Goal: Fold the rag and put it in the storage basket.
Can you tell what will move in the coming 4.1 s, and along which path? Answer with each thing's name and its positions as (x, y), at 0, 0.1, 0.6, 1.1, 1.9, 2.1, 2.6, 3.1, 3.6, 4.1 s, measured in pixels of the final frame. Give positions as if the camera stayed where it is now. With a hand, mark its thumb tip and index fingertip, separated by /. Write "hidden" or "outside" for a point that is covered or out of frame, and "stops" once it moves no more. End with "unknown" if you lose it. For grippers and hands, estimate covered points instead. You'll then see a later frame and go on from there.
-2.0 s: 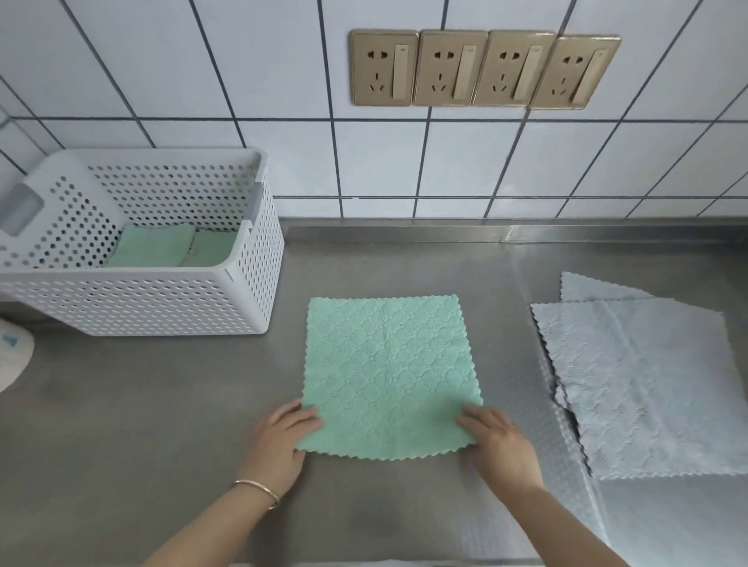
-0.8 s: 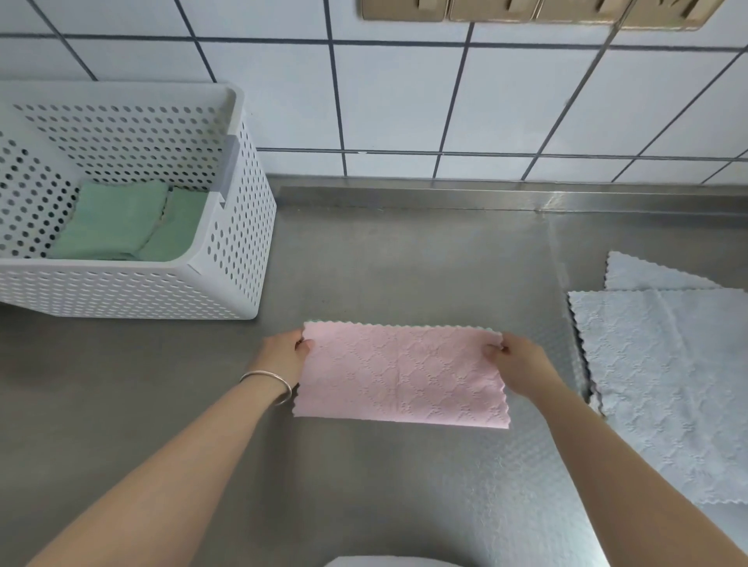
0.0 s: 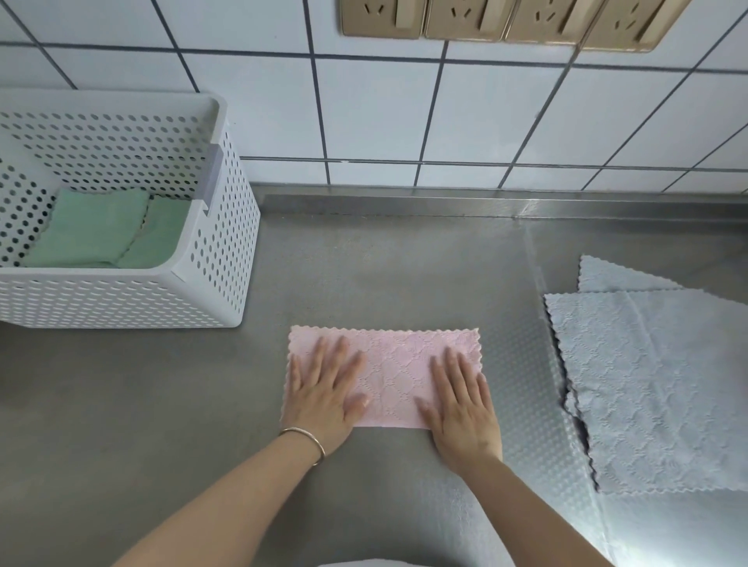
green and pink rag: (388, 376) (390, 379) (392, 380) (347, 373) (341, 371) (338, 372) (336, 373) (341, 370) (341, 376) (354, 391)
left hand: (360, 397)/(353, 356) (361, 400)/(353, 358) (401, 408)/(398, 364) (427, 345)/(431, 333) (305, 347)/(304, 343) (296, 352)/(296, 340) (293, 353)/(289, 338) (335, 384)/(323, 345) (292, 378)/(278, 379) (295, 382)/(305, 411)
right hand: (424, 393)/(440, 361) (429, 394)/(445, 363) (469, 394)/(470, 404) (426, 401)/(427, 386) (374, 446)/(357, 376) (372, 423)/(350, 375) (352, 416)/(343, 378) (349, 375)/(367, 348) (394, 377)/(401, 360) (370, 384)/(371, 377)

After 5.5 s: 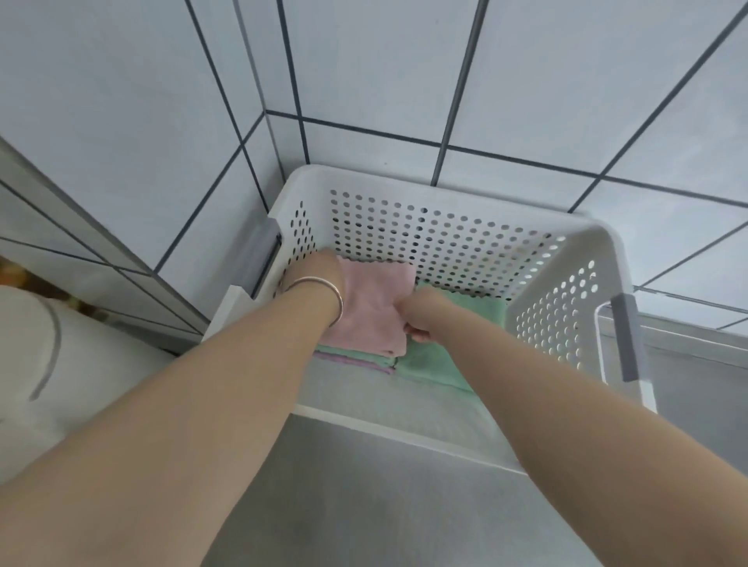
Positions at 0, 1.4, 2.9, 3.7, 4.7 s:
green and pink rag: (368, 306) hidden (395, 319) stops
left hand: (311, 272)/(316, 257) outside outside outside outside
right hand: (406, 309)/(404, 319) outside outside outside outside

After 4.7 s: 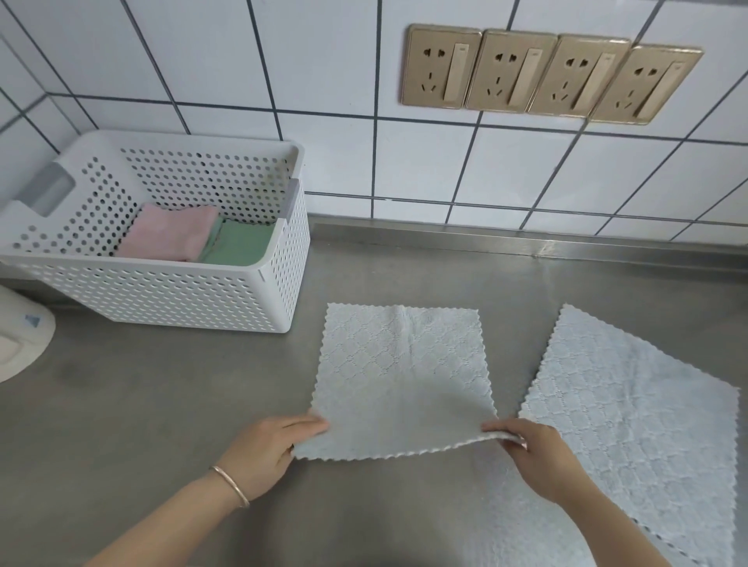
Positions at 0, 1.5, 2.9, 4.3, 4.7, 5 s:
gray and purple rag: (403, 380) (402, 382) (410, 383) (361, 379) (360, 371) (364, 373)
left hand: (281, 447)/(326, 425) (319, 353)/(314, 366) (432, 408)/(424, 359) (336, 365)/(331, 367) (344, 371)/(336, 354) (363, 389)/(351, 358)
right hand: (500, 439)/(478, 433) (476, 353)/(477, 362) (480, 397)/(479, 394) (395, 421)/(385, 381) (377, 383)/(367, 363) (382, 375)/(379, 358)

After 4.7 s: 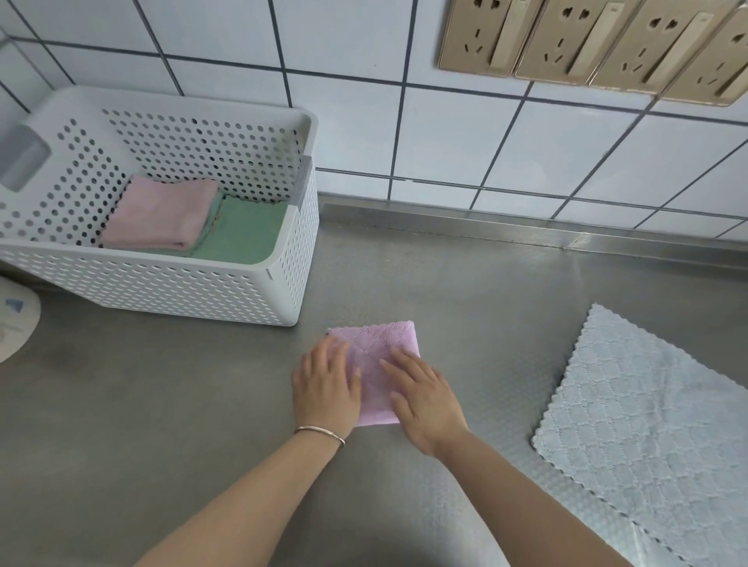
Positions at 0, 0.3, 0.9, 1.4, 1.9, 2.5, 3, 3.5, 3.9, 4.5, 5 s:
gray and purple rag: (373, 373) (375, 372) (374, 372) (396, 394) (263, 230) (213, 200) (249, 229) (241, 222) (246, 235) (237, 222) (237, 222)
left hand: (354, 372)/(346, 352) (374, 390)/(361, 354) (364, 377)/(347, 350) (350, 390)/(337, 390) (173, 184)/(188, 223) (180, 184)/(183, 196) (224, 213)/(215, 209) (238, 242)/(242, 198) (228, 272)/(240, 221) (339, 215)/(356, 217) (520, 372)/(527, 385)
right hand: (392, 390)/(380, 363) (396, 378)/(392, 357) (397, 365)/(396, 333) (422, 375)/(422, 381) (362, 222)/(346, 256) (255, 191)/(263, 191) (288, 229)/(302, 228) (246, 225)/(257, 198) (250, 266)/(262, 216) (347, 217)/(342, 181) (697, 498)/(683, 482)

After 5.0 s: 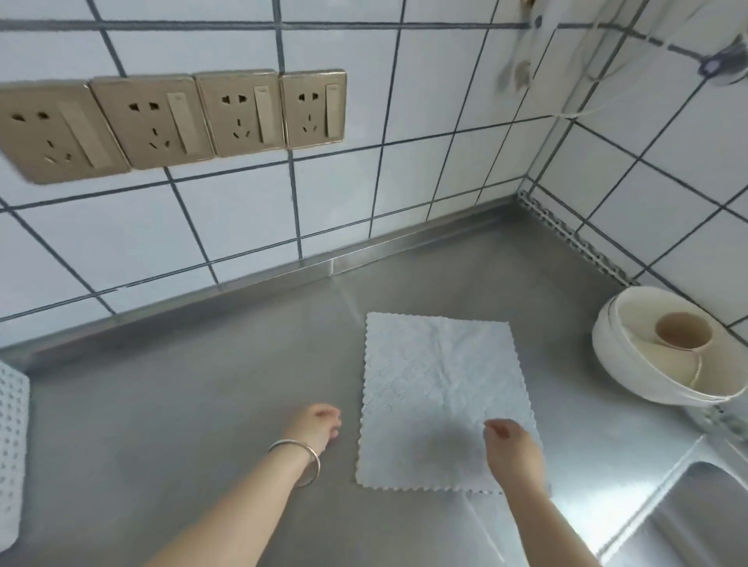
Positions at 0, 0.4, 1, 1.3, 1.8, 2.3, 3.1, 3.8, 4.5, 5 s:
gray and purple rag: (444, 401) (452, 395) (305, 462) (232, 532) (230, 525) (223, 536) (223, 538) (224, 481) stops
left hand: (331, 414)/(341, 422) (376, 366)/(373, 376) (188, 478)/(194, 484) outside outside/(188, 562) outside outside (92, 499)/(92, 519) (102, 499)/(87, 528) (100, 495)/(98, 520)
right hand: (493, 430)/(484, 420) (520, 385)/(522, 399) (388, 406)/(393, 410) (329, 447)/(333, 449) outside outside (344, 486)/(351, 500) (305, 405)/(311, 415) (314, 402)/(319, 416) (303, 396)/(319, 397)

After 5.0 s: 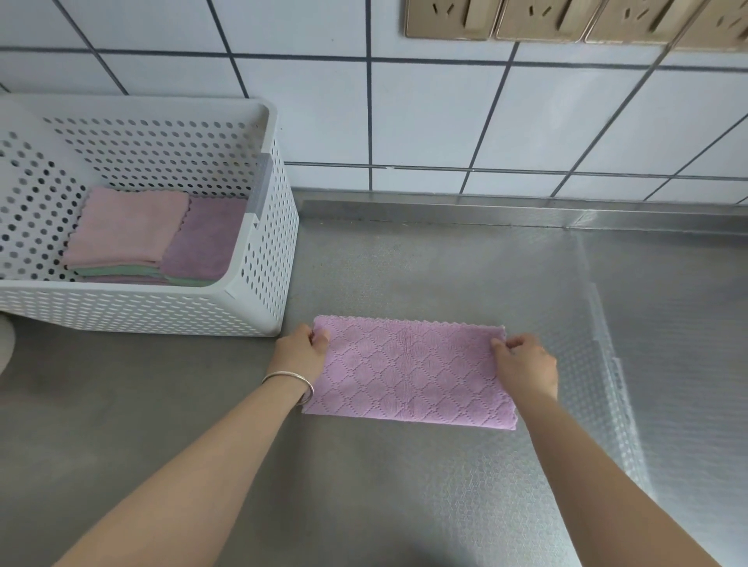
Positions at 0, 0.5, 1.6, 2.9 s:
gray and purple rag: (409, 371) (408, 372) (396, 371) (358, 367)
left hand: (321, 329)/(314, 344) (325, 379)/(317, 350) (441, 362)/(431, 337) (341, 355)/(331, 321)
right hand: (498, 338)/(509, 346) (495, 371)/(515, 363) (480, 391)/(484, 378) (369, 368)/(372, 347)

